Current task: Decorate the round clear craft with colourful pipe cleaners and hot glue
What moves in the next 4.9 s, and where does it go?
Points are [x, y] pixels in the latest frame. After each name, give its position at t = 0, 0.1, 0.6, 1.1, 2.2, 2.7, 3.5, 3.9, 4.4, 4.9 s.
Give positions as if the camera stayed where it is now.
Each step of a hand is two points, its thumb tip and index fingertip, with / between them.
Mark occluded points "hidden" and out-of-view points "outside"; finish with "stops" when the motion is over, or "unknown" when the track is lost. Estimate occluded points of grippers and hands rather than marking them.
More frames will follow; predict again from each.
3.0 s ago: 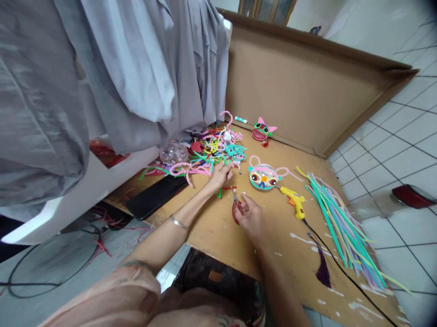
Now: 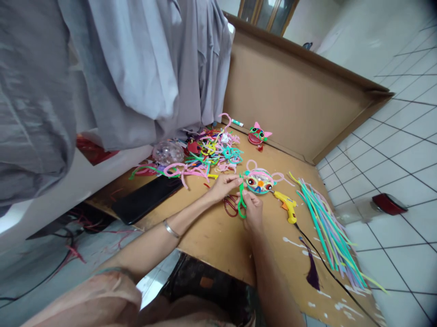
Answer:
green pipe cleaner: [241, 197] [241, 197] [240, 196] [234, 188] [243, 202] [266, 217] [260, 213] [258, 208] [248, 194] [237, 199]
left hand: [245, 181]/[242, 186] [246, 182]/[245, 186] [243, 178]/[246, 179] [233, 165]/[234, 170] [245, 178]/[245, 183] [276, 200]/[274, 196] [270, 194]/[271, 193] [268, 189]/[266, 191] [246, 167]/[245, 168] [241, 171]/[238, 168]
right hand: [244, 191]/[238, 197] [243, 191]/[238, 197] [243, 193]/[240, 203] [232, 197]/[233, 198] [247, 210]/[250, 201] [269, 206]/[260, 212] [262, 204]/[254, 209] [254, 206]/[250, 213] [248, 213]/[241, 221] [233, 213]/[231, 227]

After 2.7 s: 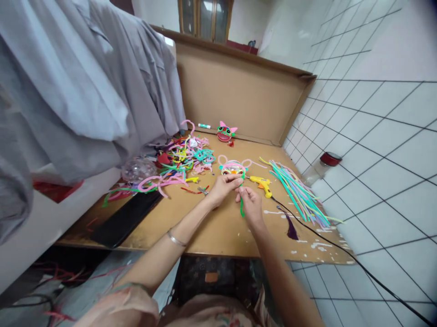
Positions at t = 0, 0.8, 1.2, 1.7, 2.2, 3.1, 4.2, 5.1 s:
green pipe cleaner: [242, 197] [237, 196] [234, 191] [223, 183] [216, 190] [217, 189] [221, 181] [234, 168]
left hand: [245, 180]/[245, 178] [240, 177]/[242, 176] [236, 173]/[237, 176] [217, 161]/[216, 162] [214, 166]/[209, 164] [214, 162]/[210, 159] [216, 161]/[215, 161] [219, 162]/[219, 165]
right hand: [241, 186]/[237, 195] [236, 187]/[233, 194] [229, 191]/[230, 198] [226, 198]/[224, 208] [213, 202]/[215, 216] [220, 193]/[217, 206] [226, 195]/[234, 207] [250, 166]/[251, 174]

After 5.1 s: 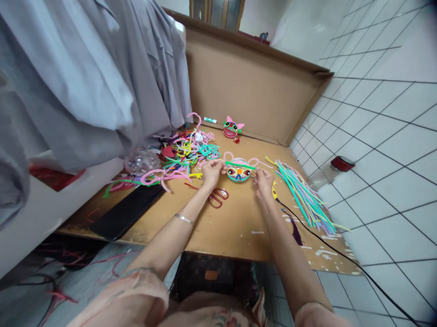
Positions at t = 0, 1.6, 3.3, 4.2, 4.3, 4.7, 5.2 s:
green pipe cleaner: [240, 166] [238, 165] [222, 208] [231, 206] [227, 208] [222, 216] [221, 217]
left hand: [225, 160]/[224, 162] [224, 162]/[223, 166] [240, 186]/[234, 190] [245, 183]/[237, 188] [242, 183]/[235, 188] [241, 186]/[237, 191] [244, 188]/[237, 192]

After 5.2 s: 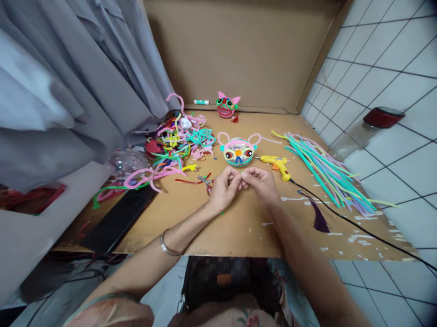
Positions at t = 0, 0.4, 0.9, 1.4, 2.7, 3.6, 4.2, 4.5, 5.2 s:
green pipe cleaner: [223, 213] [252, 176] [261, 178] [260, 184] [263, 186] [261, 174] [235, 164] [230, 163] [223, 158]
left hand: [244, 175]/[239, 180] [253, 184]/[246, 187] [256, 191]/[252, 194] [256, 186]/[254, 193] [259, 195]/[252, 204] [248, 184]/[241, 188] [216, 154]/[213, 161] [240, 170]/[239, 175] [244, 174]/[237, 179]
right hand: [241, 174]/[242, 177] [258, 163]/[263, 168] [271, 156]/[274, 163] [274, 155]/[279, 164] [272, 162]/[281, 167] [275, 157]/[278, 164] [255, 167]/[263, 162] [254, 166]/[262, 166] [241, 175]/[242, 183]

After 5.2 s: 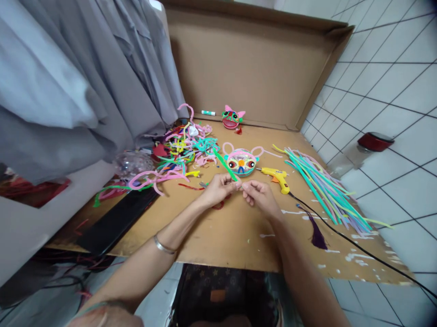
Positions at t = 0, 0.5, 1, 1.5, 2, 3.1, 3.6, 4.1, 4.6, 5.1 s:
green pipe cleaner: [227, 167] [230, 172] [231, 173] [231, 172] [236, 173] [240, 170] [240, 172] [237, 171] [238, 171] [245, 173]
left hand: [246, 184]/[239, 188] [233, 167]/[232, 171] [224, 159]/[222, 163] [221, 159]/[216, 164] [222, 162]/[218, 164] [222, 166]/[223, 167] [223, 168]/[217, 172] [219, 164]/[215, 165] [221, 167]/[215, 167] [230, 176]/[224, 179]
right hand: [243, 184]/[243, 193] [241, 188]/[247, 195] [244, 187]/[249, 195] [244, 185]/[246, 191] [253, 180]/[254, 188] [260, 175]/[262, 181] [263, 178]/[262, 182] [256, 179]/[256, 183] [256, 179]/[258, 181] [265, 174]/[267, 176]

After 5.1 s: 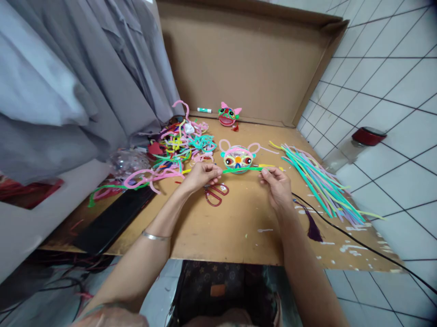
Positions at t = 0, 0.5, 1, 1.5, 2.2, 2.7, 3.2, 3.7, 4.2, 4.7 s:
green pipe cleaner: [242, 170] [251, 179] [252, 186] [251, 180] [247, 167] [240, 151] [241, 153] [241, 153] stops
left hand: [227, 172]/[221, 176] [238, 184]/[232, 187] [242, 192]/[237, 192] [236, 184]/[231, 184] [228, 166]/[223, 171] [223, 151]/[219, 157] [227, 153]/[224, 160] [228, 155]/[224, 162] [226, 157]/[222, 161] [225, 158]/[220, 162]
right hand: [261, 170]/[264, 171] [264, 169]/[267, 173] [260, 171]/[265, 173] [263, 169]/[268, 172] [267, 161]/[270, 167] [257, 148]/[260, 152] [258, 150]/[260, 154] [256, 153]/[260, 155] [254, 153]/[258, 157] [250, 157]/[255, 160]

